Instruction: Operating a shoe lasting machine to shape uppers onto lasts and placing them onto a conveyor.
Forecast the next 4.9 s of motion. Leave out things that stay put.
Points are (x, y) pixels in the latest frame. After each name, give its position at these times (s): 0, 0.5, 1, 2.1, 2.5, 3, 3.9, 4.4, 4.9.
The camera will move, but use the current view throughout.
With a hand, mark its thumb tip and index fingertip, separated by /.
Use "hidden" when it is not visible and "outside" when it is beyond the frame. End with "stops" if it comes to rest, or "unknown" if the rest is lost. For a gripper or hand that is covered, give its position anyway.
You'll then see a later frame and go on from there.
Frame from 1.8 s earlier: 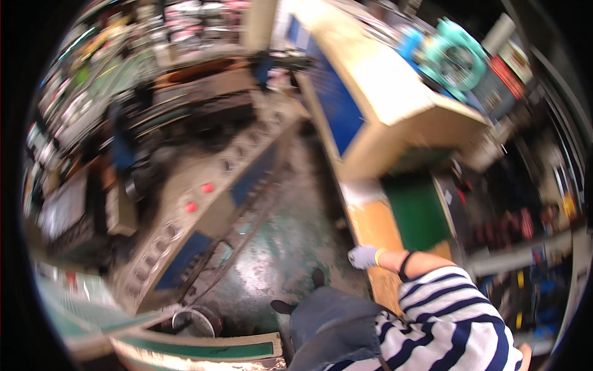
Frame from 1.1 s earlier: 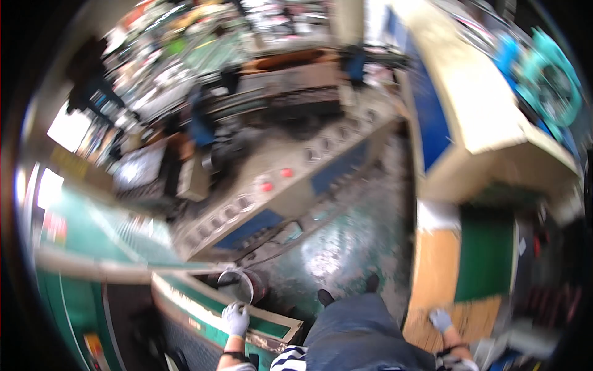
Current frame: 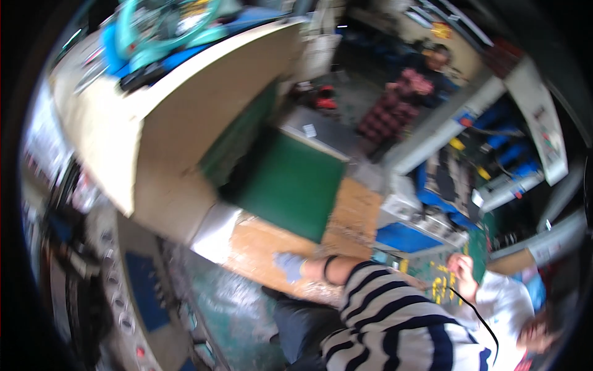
black shoe on a last: hidden hidden (242, 170) (214, 311) outside hidden hidden hidden hidden
left hand: outside (212, 361)/(207, 359) outside (217, 309)/(205, 296) unknown
right hand: (290, 278)/(274, 259) (284, 277)/(272, 260) (249, 160)/(239, 150) (235, 316)/(201, 290) (146, 366)/(106, 335) unknown

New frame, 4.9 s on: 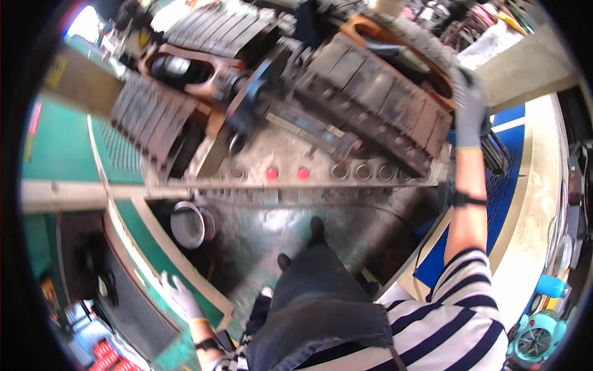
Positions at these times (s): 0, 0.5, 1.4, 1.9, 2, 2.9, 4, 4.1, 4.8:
black shoe on a last: (181, 69) (181, 69) (181, 69) (172, 70) (178, 70) (171, 70) (125, 306) stops
left hand: (177, 279)/(169, 275) (178, 294)/(160, 290) (157, 261)/(140, 259) stops
right hand: (446, 74)/(450, 70) (331, 269)/(333, 279) (255, 243)/(257, 245) (184, 84)/(195, 64) (188, 80)/(200, 61) (191, 74)/(189, 54) (220, 301)/(212, 288) (228, 300)/(222, 286) (321, 279)/(323, 272)

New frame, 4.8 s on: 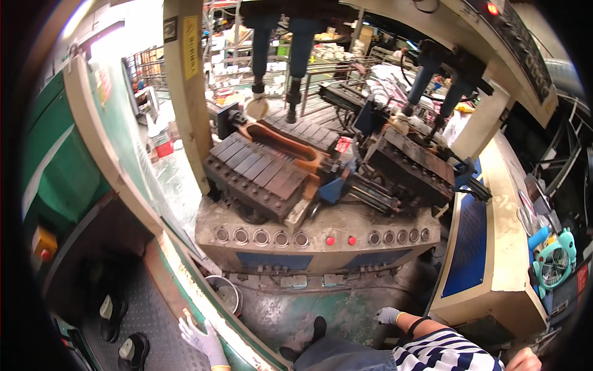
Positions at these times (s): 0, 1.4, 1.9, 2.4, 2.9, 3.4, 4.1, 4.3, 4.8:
right hand: (375, 324)/(374, 321) (396, 329)/(395, 327) (395, 319)/(394, 317) (391, 318)/(391, 318) (388, 326)/(388, 325) (392, 326)/(392, 326) (355, 309)/(355, 308) (329, 226)/(327, 219) (312, 184)/(311, 183)

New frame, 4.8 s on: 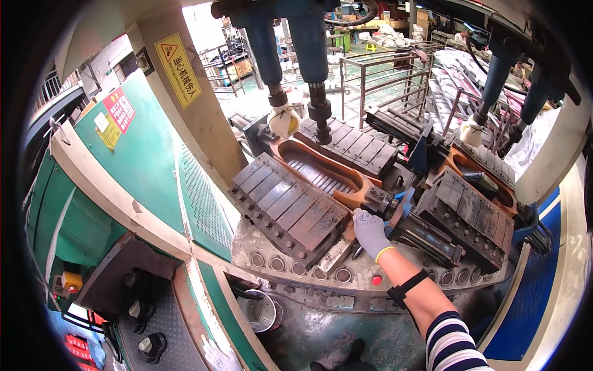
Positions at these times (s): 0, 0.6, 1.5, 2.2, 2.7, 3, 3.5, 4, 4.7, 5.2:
left hand: (226, 344)/(213, 338) (227, 345)/(216, 340) (222, 344)/(212, 336) (234, 346)/(215, 335) (333, 355)/(336, 341) outside outside outside outside outside
right hand: (357, 219)/(357, 217) (383, 172)/(382, 172) (371, 178)/(376, 177) (400, 363)/(405, 361) outside outside outside unknown

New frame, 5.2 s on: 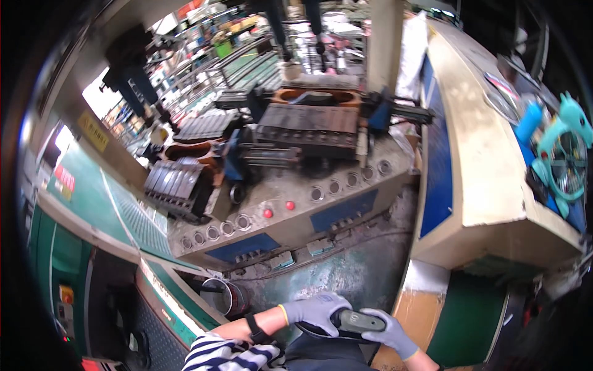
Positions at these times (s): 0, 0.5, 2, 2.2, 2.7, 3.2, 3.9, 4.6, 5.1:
black shoe on a last: (345, 323) (203, 182) (187, 156) (187, 155) (182, 145) stops
left hand: (337, 335)/(352, 311) (179, 301)/(166, 301) (188, 311)/(168, 305) (188, 312)/(169, 306) (183, 306)/(165, 300) (185, 302)/(166, 298) (186, 302)/(169, 299) (185, 303)/(168, 303) (229, 287)/(219, 281)
right hand: (361, 335)/(363, 311) (234, 175)/(234, 173) (199, 160)/(199, 148) (200, 160)/(200, 147) (195, 156)/(198, 149) (320, 272)/(331, 276) (195, 234)/(192, 223) (257, 110)/(255, 112) (317, 100)/(318, 87)

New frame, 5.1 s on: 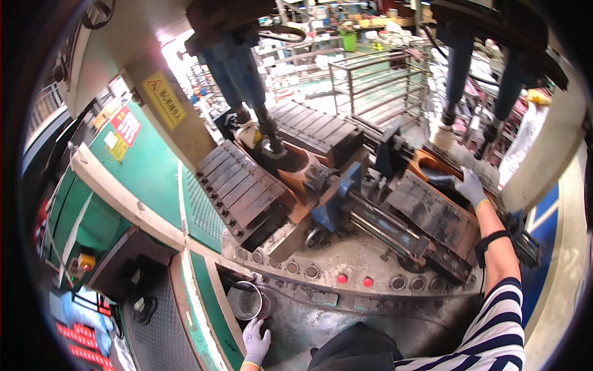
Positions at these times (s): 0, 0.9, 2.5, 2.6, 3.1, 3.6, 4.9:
black shoe on a last: (444, 180) (442, 174) (157, 326) (154, 325) (160, 326) hidden hidden
left hand: (266, 332)/(258, 322) (288, 318)/(285, 305) (143, 326)/(154, 320) (141, 326)/(152, 321) (145, 328)/(160, 335) (270, 366)/outside outside
right hand: (455, 185)/(462, 167) (457, 194)/(463, 175) outside/(238, 361) outside/(276, 367) outside outside outside

